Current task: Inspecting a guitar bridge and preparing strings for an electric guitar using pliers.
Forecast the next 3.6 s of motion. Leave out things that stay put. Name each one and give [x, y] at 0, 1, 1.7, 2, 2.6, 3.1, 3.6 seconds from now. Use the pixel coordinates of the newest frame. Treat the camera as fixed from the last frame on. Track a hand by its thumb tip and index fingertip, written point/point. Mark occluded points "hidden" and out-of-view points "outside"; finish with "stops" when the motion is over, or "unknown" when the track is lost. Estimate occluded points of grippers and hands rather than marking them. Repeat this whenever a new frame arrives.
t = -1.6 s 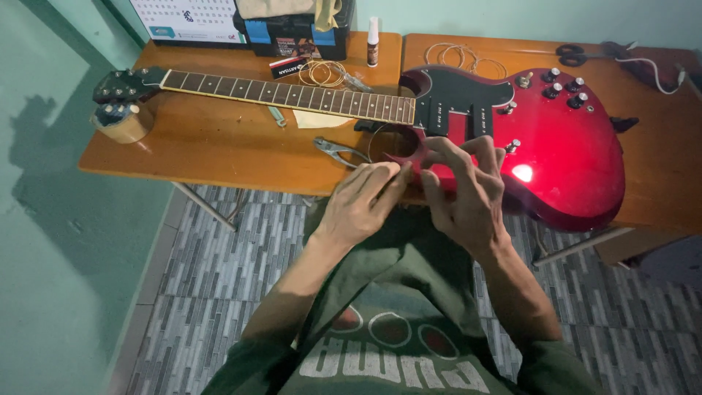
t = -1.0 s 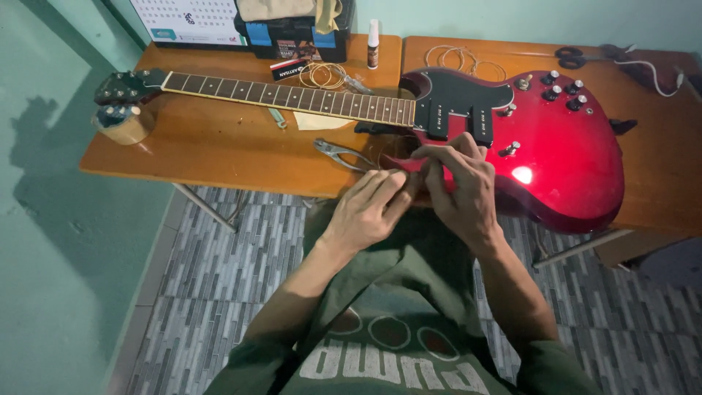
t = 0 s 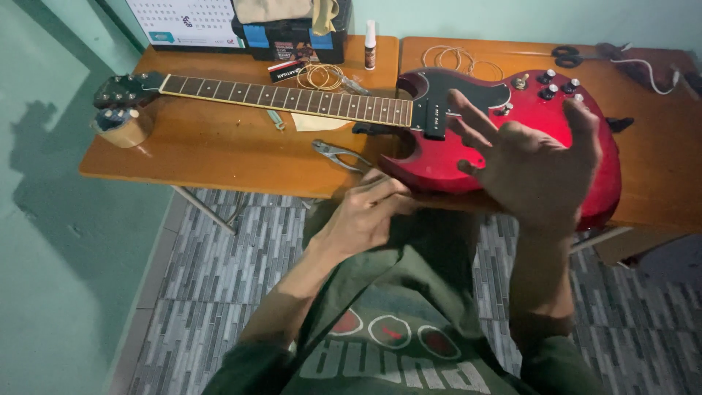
thin coiled guitar string: [404, 181] [402, 166] [400, 166] [397, 165] [403, 167] [407, 169] [401, 169]
left hand: [404, 205]/[408, 209] [368, 157]/[385, 156] [379, 169]/[385, 162] [395, 166]/[398, 145] [397, 168]/[399, 152] [396, 170]/[392, 139] [393, 185]/[395, 168]
right hand: [566, 105]/[505, 138] [446, 154]/[433, 117] [411, 168]/[405, 149] [406, 178]/[392, 168] [419, 193]/[440, 142] [424, 190]/[423, 172] [423, 177]/[414, 162]

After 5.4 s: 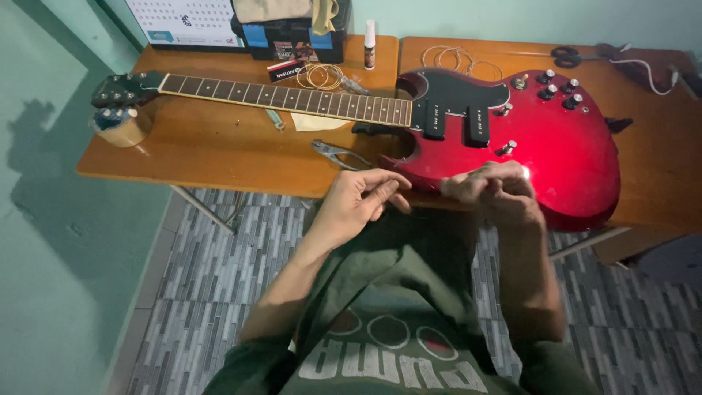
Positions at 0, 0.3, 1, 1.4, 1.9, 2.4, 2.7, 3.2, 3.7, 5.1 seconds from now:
thin coiled guitar string: [412, 183] [399, 172] [401, 167] [401, 184] [383, 177] [403, 172] [401, 174] [418, 182] [408, 189] [408, 169]
left hand: [393, 183]/[408, 187] [390, 179]/[403, 180] [392, 178]/[402, 167] [402, 193]/[405, 184] [376, 153]/[387, 141] [408, 171]/[405, 158] [386, 160]/[388, 177] [430, 182]/[399, 193] [392, 208]/[392, 210] [397, 184]/[392, 191]
right hand: [469, 188]/[460, 204] [467, 149]/[444, 132] [404, 176]/[401, 165] [418, 187]/[407, 186] [401, 193]/[390, 198] [429, 172]/[427, 137] [421, 194]/[412, 158] [412, 191]/[417, 205] [436, 167]/[431, 168] [428, 143]/[425, 168]

